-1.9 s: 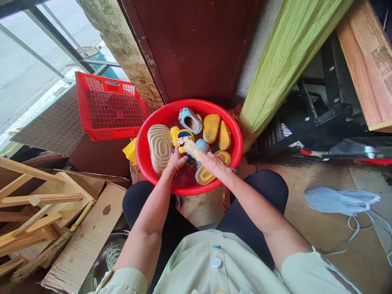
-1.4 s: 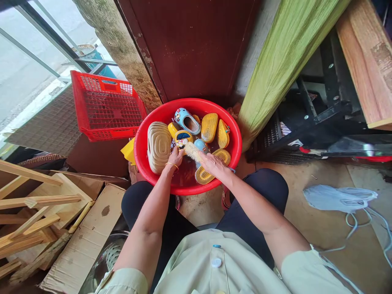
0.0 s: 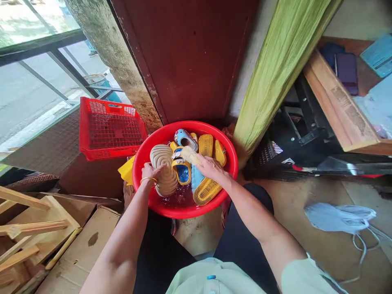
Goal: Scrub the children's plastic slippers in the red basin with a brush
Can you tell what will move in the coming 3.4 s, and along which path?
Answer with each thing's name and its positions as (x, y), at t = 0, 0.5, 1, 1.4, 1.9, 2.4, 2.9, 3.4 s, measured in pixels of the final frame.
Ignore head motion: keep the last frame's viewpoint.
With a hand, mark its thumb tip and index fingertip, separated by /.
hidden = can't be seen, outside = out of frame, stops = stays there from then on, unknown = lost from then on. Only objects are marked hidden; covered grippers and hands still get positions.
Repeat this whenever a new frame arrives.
scrub brush with blue handle: (195, 158) (196, 150) (179, 154) (192, 147) (188, 152) (175, 162) (188, 158) hidden
cream white clog: (164, 169) (158, 153) (182, 165) (176, 164) (176, 161) (188, 164) (169, 152) (172, 152)
left hand: (165, 165)/(154, 166) (152, 153)/(157, 151) (182, 166)/(175, 156) (173, 164)/(172, 155) (162, 155)/(174, 153) (185, 165)/(188, 158) (165, 155)/(171, 152) (173, 158)/(170, 152)
right hand: (198, 165)/(196, 156) (199, 158)/(199, 148) (188, 162)/(188, 150) (198, 157)/(199, 145) (185, 162)/(188, 150) (181, 171)/(181, 153) (199, 163)/(197, 151) unknown

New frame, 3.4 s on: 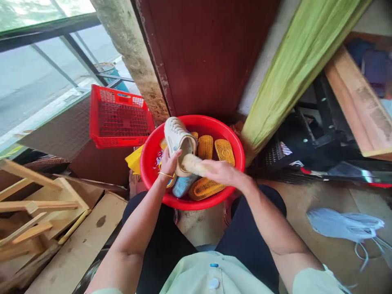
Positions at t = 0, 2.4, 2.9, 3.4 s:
scrub brush with blue handle: hidden (198, 165) (197, 165) (205, 144)
cream white clog: (181, 145) (199, 160) stops
small yellow clog with green charm: (164, 145) hidden hidden (178, 134)

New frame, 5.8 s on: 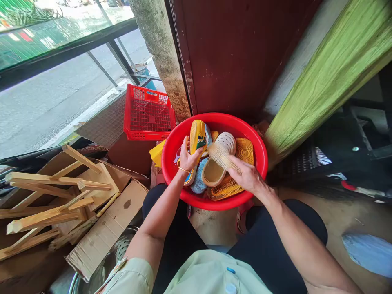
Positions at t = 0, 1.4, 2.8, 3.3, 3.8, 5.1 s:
scrub brush with blue handle: (225, 160) (215, 148) (213, 161) (204, 164) (206, 161) (221, 145)
cream white clog: (219, 159) (219, 159) hidden hidden (199, 154) (195, 154)
small yellow clog with green charm: (197, 139) (187, 146) stops
left hand: (203, 148)/(192, 137) (193, 148)/(191, 147) unknown
right hand: (231, 169)/(227, 156) (222, 163)/(220, 148) (218, 174)/(214, 159) (212, 180)/(206, 161) (214, 171)/(209, 157) (223, 151)/(223, 142)

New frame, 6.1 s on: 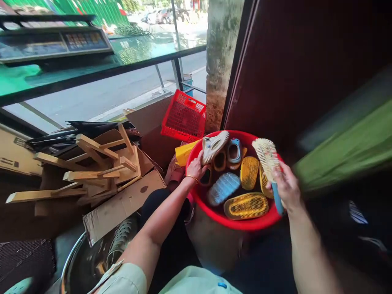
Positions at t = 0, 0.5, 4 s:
scrub brush with blue handle: (269, 167) hidden (255, 204)
cream white clog: (214, 146) (220, 153) (226, 159)
small yellow clog with green charm: (219, 160) hidden (231, 186)
left hand: (208, 167)/(203, 153) (213, 177)/(216, 168) (227, 178)/(232, 187)

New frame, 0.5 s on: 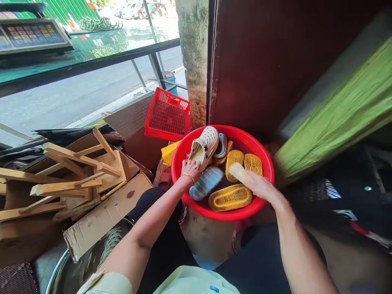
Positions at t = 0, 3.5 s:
left hand: (200, 172)/(202, 163) (213, 171)/(219, 179)

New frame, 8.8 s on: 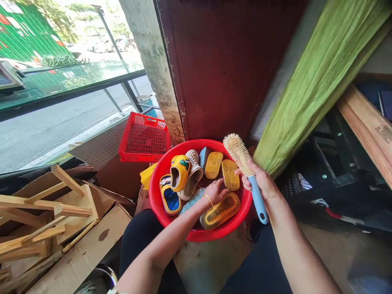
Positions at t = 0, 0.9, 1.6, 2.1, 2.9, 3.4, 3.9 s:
scrub brush with blue handle: (244, 167) (238, 179) (222, 172) (203, 177) (218, 173) (241, 174) (246, 173)
yellow slipper with teal insole: (213, 165) (214, 170) (196, 184) (197, 181) (197, 177) (182, 165) (178, 165)
right hand: (246, 162)/(239, 169) (237, 178)/(236, 173) (223, 183)/(220, 172) (212, 189)/(209, 175) (226, 180)/(226, 167) (240, 178)/(242, 169) (246, 177)/(247, 167)

